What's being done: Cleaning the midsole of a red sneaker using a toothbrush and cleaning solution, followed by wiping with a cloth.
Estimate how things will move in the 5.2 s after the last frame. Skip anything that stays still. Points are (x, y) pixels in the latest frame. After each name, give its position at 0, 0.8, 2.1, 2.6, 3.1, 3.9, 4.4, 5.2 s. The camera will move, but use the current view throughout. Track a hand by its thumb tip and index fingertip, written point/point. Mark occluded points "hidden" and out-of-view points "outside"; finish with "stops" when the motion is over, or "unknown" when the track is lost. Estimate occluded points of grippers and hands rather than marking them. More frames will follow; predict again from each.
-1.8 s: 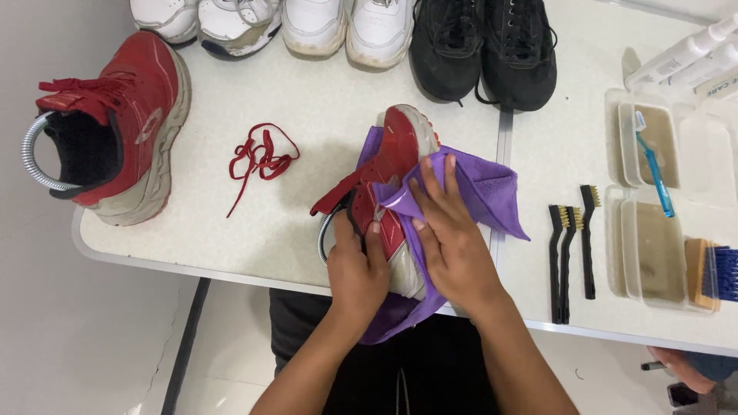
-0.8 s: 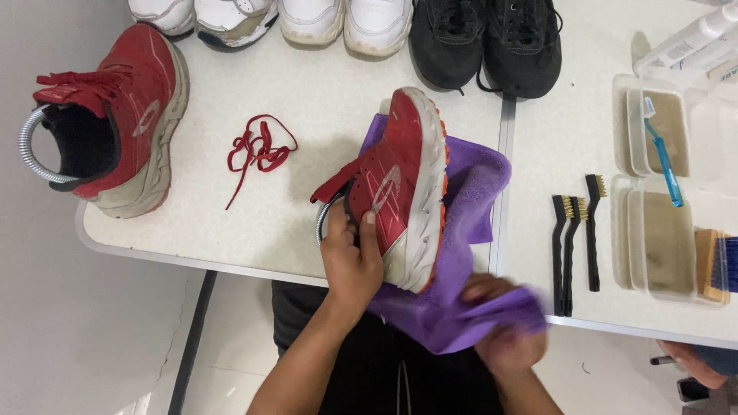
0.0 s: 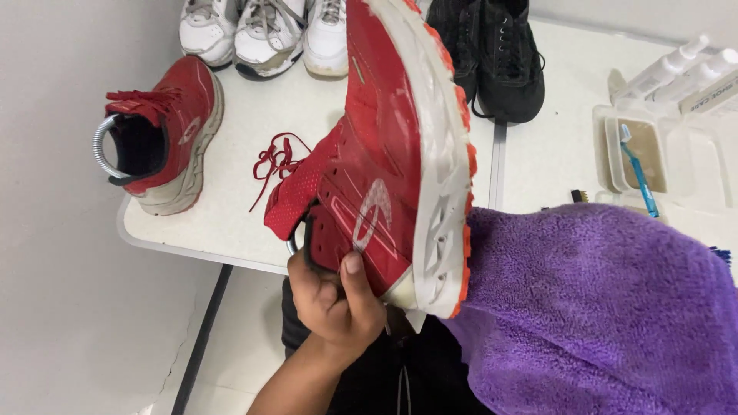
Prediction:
red sneaker without laces: (390, 167) (428, 217) (470, 261) (467, 274) (460, 259) (464, 266) (475, 275) (445, 312)
purple microfiber cloth: (594, 305) (522, 313) (720, 319) (574, 247) (628, 251) (590, 277) (658, 267) (616, 323)
left hand: (348, 258)/(312, 237) (400, 344)/(387, 335) (415, 365)/(401, 343) (452, 355)/(432, 339) (406, 350)/(390, 333) (430, 358)/(413, 358) (419, 360)/(401, 357) (426, 370)/(411, 370)
right hand: (595, 269)/(578, 211) (567, 325)/(539, 278) (686, 254)/(649, 272) (609, 221)/(575, 210) (649, 223)/(637, 280) (631, 267)/(633, 206) outside/(722, 190) (606, 288)/(574, 290)

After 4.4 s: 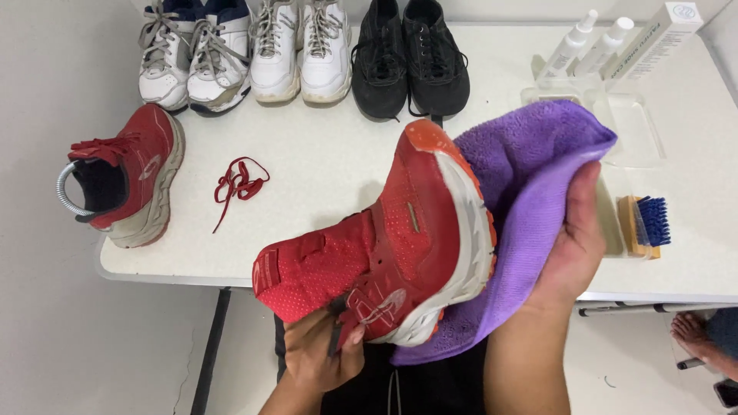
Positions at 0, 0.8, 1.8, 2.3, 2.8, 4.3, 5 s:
red sneaker without laces: (404, 248) (372, 283) (381, 272) (359, 246) (366, 244) (277, 188) (264, 187)
purple microfiber cloth: (525, 202) (444, 238) (500, 234) (415, 186) (515, 176) (365, 276) (501, 277)
left hand: (357, 330)/(348, 334) (359, 335)/(350, 341) (322, 333)/(309, 331) (341, 315)/(328, 297) (303, 290)/(305, 287) (267, 229)/(277, 209) (250, 235)/(251, 216)
right hand: (593, 165)/(555, 126) (422, 208)/(418, 220) (507, 168)/(463, 126) (448, 153)/(422, 148) (518, 194)/(486, 156) (372, 388)/(337, 343) (419, 274)/(458, 231)

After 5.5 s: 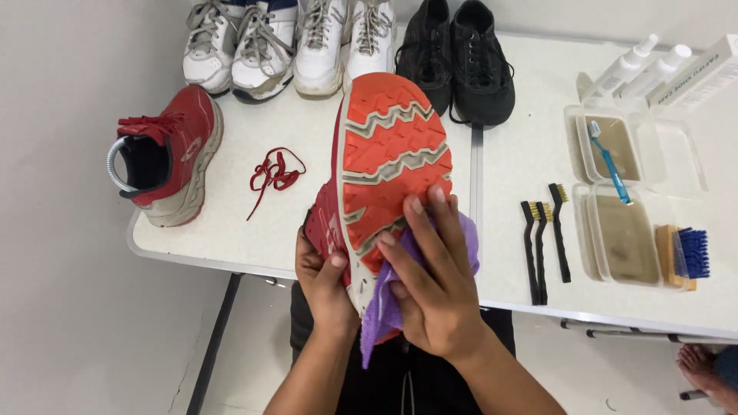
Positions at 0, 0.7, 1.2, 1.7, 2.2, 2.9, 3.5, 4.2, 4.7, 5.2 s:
red sneaker without laces: (378, 184) (376, 177) (345, 191) (316, 163) (306, 164) (313, 173) stops
purple microfiber cloth: (398, 282) (396, 274) (423, 269) (467, 255) (471, 257) (514, 211) (508, 121) (456, 176) (469, 92) (436, 215)
left hand: (345, 252)/(323, 209) (332, 231)/(344, 203) (325, 203)/(309, 193) (321, 186)/(312, 188) (341, 191)/(322, 166) (403, 251)/(394, 249) (404, 125)/(361, 119) (347, 173)/(363, 160) (304, 107)/(337, 80) (346, 282)/(360, 273)
right hand: (400, 288)/(383, 239) (395, 293)/(388, 269) (442, 244)/(431, 238) (527, 227)/(531, 220) (534, 228)/(543, 222) (598, 174)/(601, 157) (661, 82)/(679, 72) (598, 166)/(591, 172) (675, 117)/(667, 96) (557, 260)/(540, 278)

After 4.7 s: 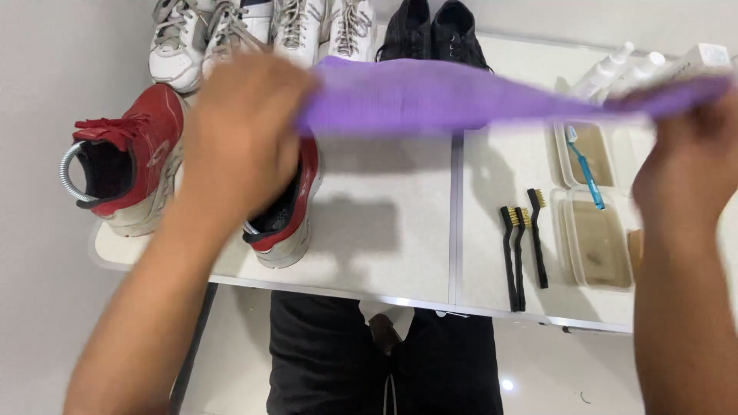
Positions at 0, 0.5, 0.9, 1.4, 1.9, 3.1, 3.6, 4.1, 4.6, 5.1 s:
purple microfiber cloth: (450, 98) (418, 220) (418, 219) (411, 215) (408, 212) (408, 212) (408, 212) (408, 212) (404, 208) (407, 216)
bunch of three black wire brushes: (524, 248) (524, 248) (524, 248) (524, 248) (524, 248) (533, 225) (533, 227) (536, 225) (542, 218) (539, 244)
left hand: (275, 112)/(311, 85) (326, 289)/(340, 279) (386, 228)/(376, 191) (376, 219)/(359, 185) (376, 219)/(360, 184) (377, 220)/(360, 184) (377, 219)/(361, 184) (376, 218)/(361, 184) (453, 272)/(453, 234) (465, 326)/(490, 307)
right hand: (652, 126)/(644, 106) (536, 265)/(520, 284) (428, 220)/(429, 197) (441, 229)/(455, 195) (452, 261)/(449, 228) (524, 253)/(535, 233) (522, 254)/(526, 232) (520, 246)/(528, 237) (501, 241)/(517, 224) (469, 259)/(473, 227)

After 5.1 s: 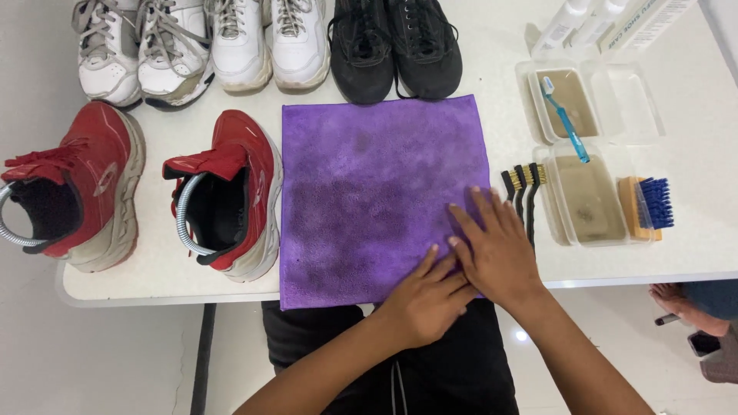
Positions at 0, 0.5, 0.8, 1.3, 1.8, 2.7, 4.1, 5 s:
red sneaker without laces: (233, 194) (233, 194) (233, 189) (181, 160) (436, 148) (401, 169) (379, 158) (378, 157)
purple microfiber cloth: (386, 202) (389, 218) stops
blue toothbrush: (565, 119) (565, 119) (565, 119) (565, 119) (565, 119) (565, 119) (565, 119) (581, 115)
left hand: (459, 308)/(481, 285) (287, 243)/(248, 227) (267, 227)/(214, 213) (208, 210)/(147, 215) (384, 212)/(358, 157) (284, 133)/(333, 145) (267, 124)/(312, 135) (277, 120)/(315, 134)
right hand: (454, 238)/(454, 204) (451, 242)/(449, 207) (452, 242)/(449, 208) (450, 243)/(450, 206) (385, 228)/(457, 164) (399, 214)/(390, 194) (574, 136)/(590, 117) (602, 128)/(596, 127)

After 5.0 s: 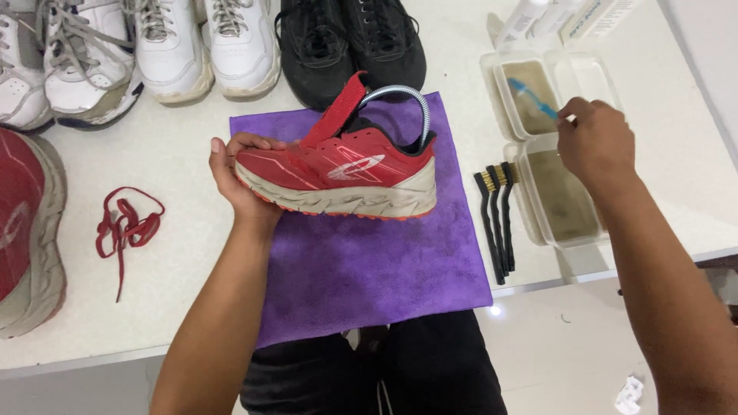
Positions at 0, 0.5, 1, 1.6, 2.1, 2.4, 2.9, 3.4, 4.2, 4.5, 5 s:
blue toothbrush: (547, 110) (554, 124) (549, 131) (570, 151) (601, 190) (571, 204) (589, 212) (605, 224) (598, 218) (605, 237) (602, 227)
left hand: (217, 140)/(265, 152) (208, 141)/(265, 152) (195, 147)/(265, 152) (195, 148)/(264, 152) (197, 147)/(265, 152) (199, 146)/(266, 153) stops
right hand: (569, 123)/(562, 122) (576, 138)/(573, 137) (565, 143)/(561, 142) (594, 170)/(591, 167) (621, 219)/(624, 211) (593, 230)/(589, 223) (609, 237)/(605, 231) (629, 251)/(624, 245) (619, 241)/(618, 233) (633, 262)/(632, 249) (637, 249)/(632, 236)

